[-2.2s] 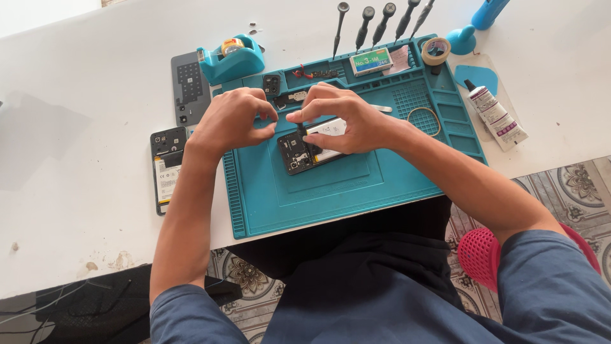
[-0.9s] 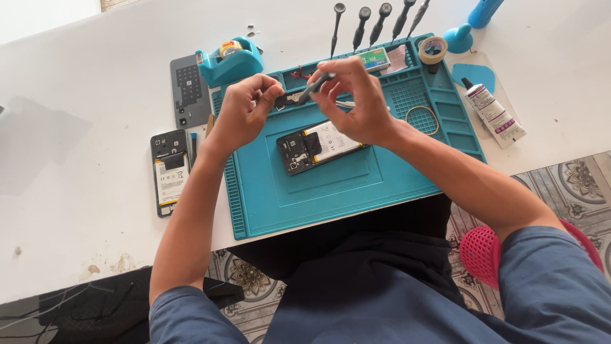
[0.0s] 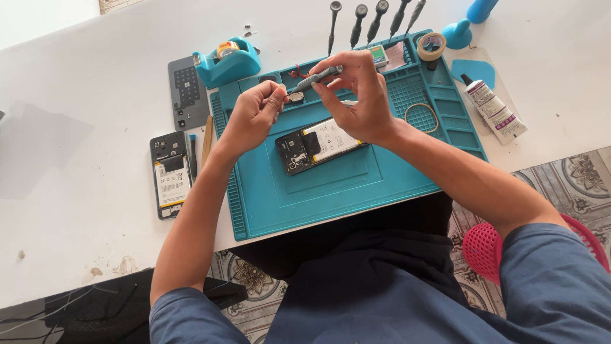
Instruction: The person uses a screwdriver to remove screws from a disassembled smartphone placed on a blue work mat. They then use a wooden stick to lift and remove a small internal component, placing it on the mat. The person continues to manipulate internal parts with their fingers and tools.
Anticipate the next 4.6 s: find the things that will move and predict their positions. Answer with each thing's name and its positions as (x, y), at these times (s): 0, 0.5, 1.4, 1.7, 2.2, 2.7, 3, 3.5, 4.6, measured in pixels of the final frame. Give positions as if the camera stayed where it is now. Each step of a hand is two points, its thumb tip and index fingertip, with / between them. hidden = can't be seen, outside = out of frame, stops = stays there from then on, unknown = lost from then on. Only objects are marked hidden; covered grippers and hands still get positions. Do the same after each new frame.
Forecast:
dark gray precision screwdriver: (311, 81) (311, 81) (299, 110) (297, 112) (289, 121) (289, 120) (288, 120) (288, 121) (294, 117)
left hand: (284, 90)/(286, 104) (284, 90)/(287, 106) (278, 87)/(272, 93) (280, 90)/(274, 96) (262, 98)/(264, 96) (259, 117)/(266, 116) stops
right hand: (317, 87)/(330, 63) (318, 87)/(331, 63) (304, 116)/(302, 91) (302, 118)/(299, 94) (299, 133)/(286, 115) (302, 133)/(287, 112) (302, 133)/(287, 112) (300, 136)/(288, 118) (299, 129)/(290, 108)

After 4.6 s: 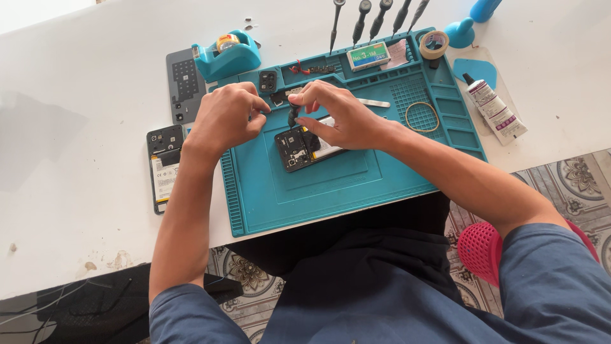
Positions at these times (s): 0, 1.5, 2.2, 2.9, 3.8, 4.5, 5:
dark gray precision screwdriver: (294, 113) (305, 107) (295, 113) (295, 107) (300, 100) stops
left hand: (257, 117)/(265, 113) (255, 118)/(268, 116) (255, 120)/(263, 120) (274, 119)/(269, 113) (270, 111)/(267, 106) (271, 111)/(270, 106) (278, 113)/(273, 107)
right hand: (299, 126)/(291, 103) (300, 119)/(305, 95) (294, 119)/(310, 109) (297, 113)/(309, 103) (300, 108)/(312, 97) stops

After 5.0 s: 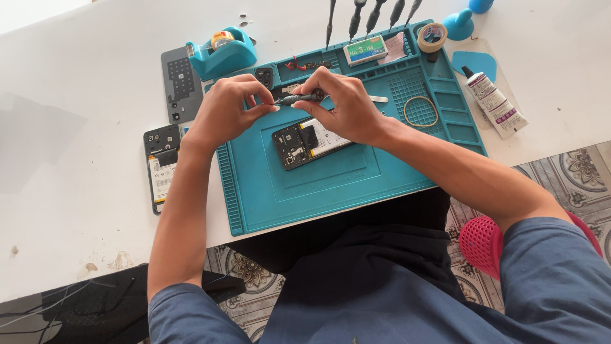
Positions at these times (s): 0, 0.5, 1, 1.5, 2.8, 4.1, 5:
dark gray precision screwdriver: (297, 98) (303, 97) (291, 122) (290, 128) (283, 140) (285, 137) (284, 131)
left hand: (274, 111)/(269, 105) (289, 120)/(283, 116) (293, 150)/(289, 142) (289, 151)/(287, 144) (252, 115)/(263, 110) (260, 121)/(266, 115) (265, 116)/(266, 111)
right hand: (297, 108)/(305, 94) (300, 104)/(317, 75) (294, 137)/(288, 106) (294, 142)/(285, 114) (295, 156)/(287, 134) (296, 151)/(291, 132) (290, 145)/(279, 129)

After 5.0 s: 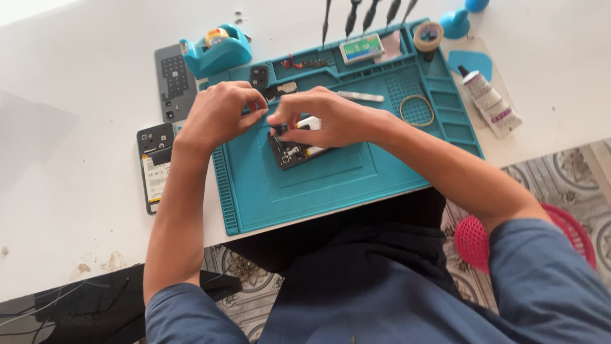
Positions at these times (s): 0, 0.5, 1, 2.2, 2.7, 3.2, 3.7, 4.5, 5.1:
dark gray precision screwdriver: (280, 130) (329, 49) (353, 25) (291, 96) (291, 98) (292, 98) (291, 97) (292, 98) (292, 102)
left hand: (260, 113)/(261, 109) (260, 115)/(254, 113) (259, 117)/(263, 112) (261, 113)/(263, 113) (262, 116)/(263, 110) (268, 104)/(263, 102) (266, 106)/(263, 101) (268, 106)/(260, 103) (272, 108)/(266, 107)
right hand: (285, 144)/(274, 127) (322, 54)/(330, 33) (350, 9)/outside (298, 96)/(301, 90) (297, 99)/(299, 95) (298, 103)/(298, 100) (298, 101)/(297, 98) (298, 102)/(296, 97) (295, 108)/(294, 82)

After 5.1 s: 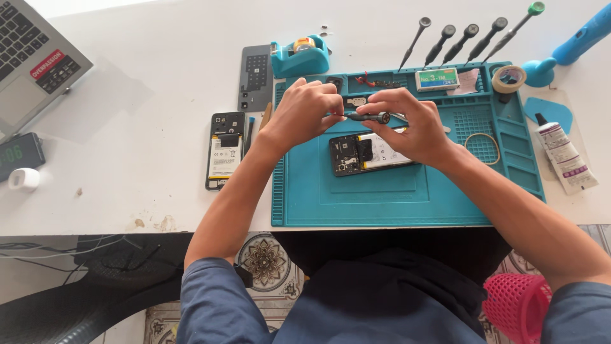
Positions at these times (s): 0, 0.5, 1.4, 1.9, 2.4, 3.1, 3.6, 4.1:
dark gray precision screwdriver: (366, 117) (371, 114) (416, 107) (412, 114) (411, 115) (392, 117) (365, 136) (358, 150)
left hand: (341, 119)/(335, 117) (355, 124)/(350, 120) (362, 151)/(356, 126) (361, 151)/(353, 126) (359, 151)/(352, 127) (352, 126)/(349, 119) stops
right hand: (367, 123)/(373, 100) (368, 119)/(380, 92) (402, 98)/(413, 77) (397, 109)/(404, 90) (395, 112)/(402, 92) (383, 114)/(394, 92) (362, 141)/(368, 122) (356, 148)/(360, 129)

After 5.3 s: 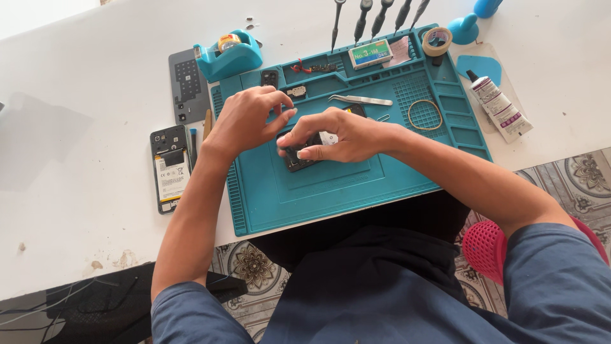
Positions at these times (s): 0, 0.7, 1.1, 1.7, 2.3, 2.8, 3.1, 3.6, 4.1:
dark gray precision screwdriver: (290, 152) (291, 146) (292, 147) (293, 151) (294, 151) (291, 158) (289, 156) (306, 100) (309, 95)
left hand: (291, 113)/(287, 108) (272, 108)/(274, 103) (281, 124)/(281, 118) (279, 120)/(275, 118) (279, 121)/(276, 117) (281, 120)/(275, 118) (279, 123)/(275, 119) (276, 130)/(278, 121) (281, 110)/(275, 109)
right hand: (301, 160)/(282, 148) (303, 148)/(292, 140) (304, 151)/(292, 143) (303, 158)/(289, 150) (301, 165)/(298, 147) (294, 171)/(289, 158) (293, 171)/(287, 153) (301, 116)/(297, 83) (303, 105)/(305, 68)

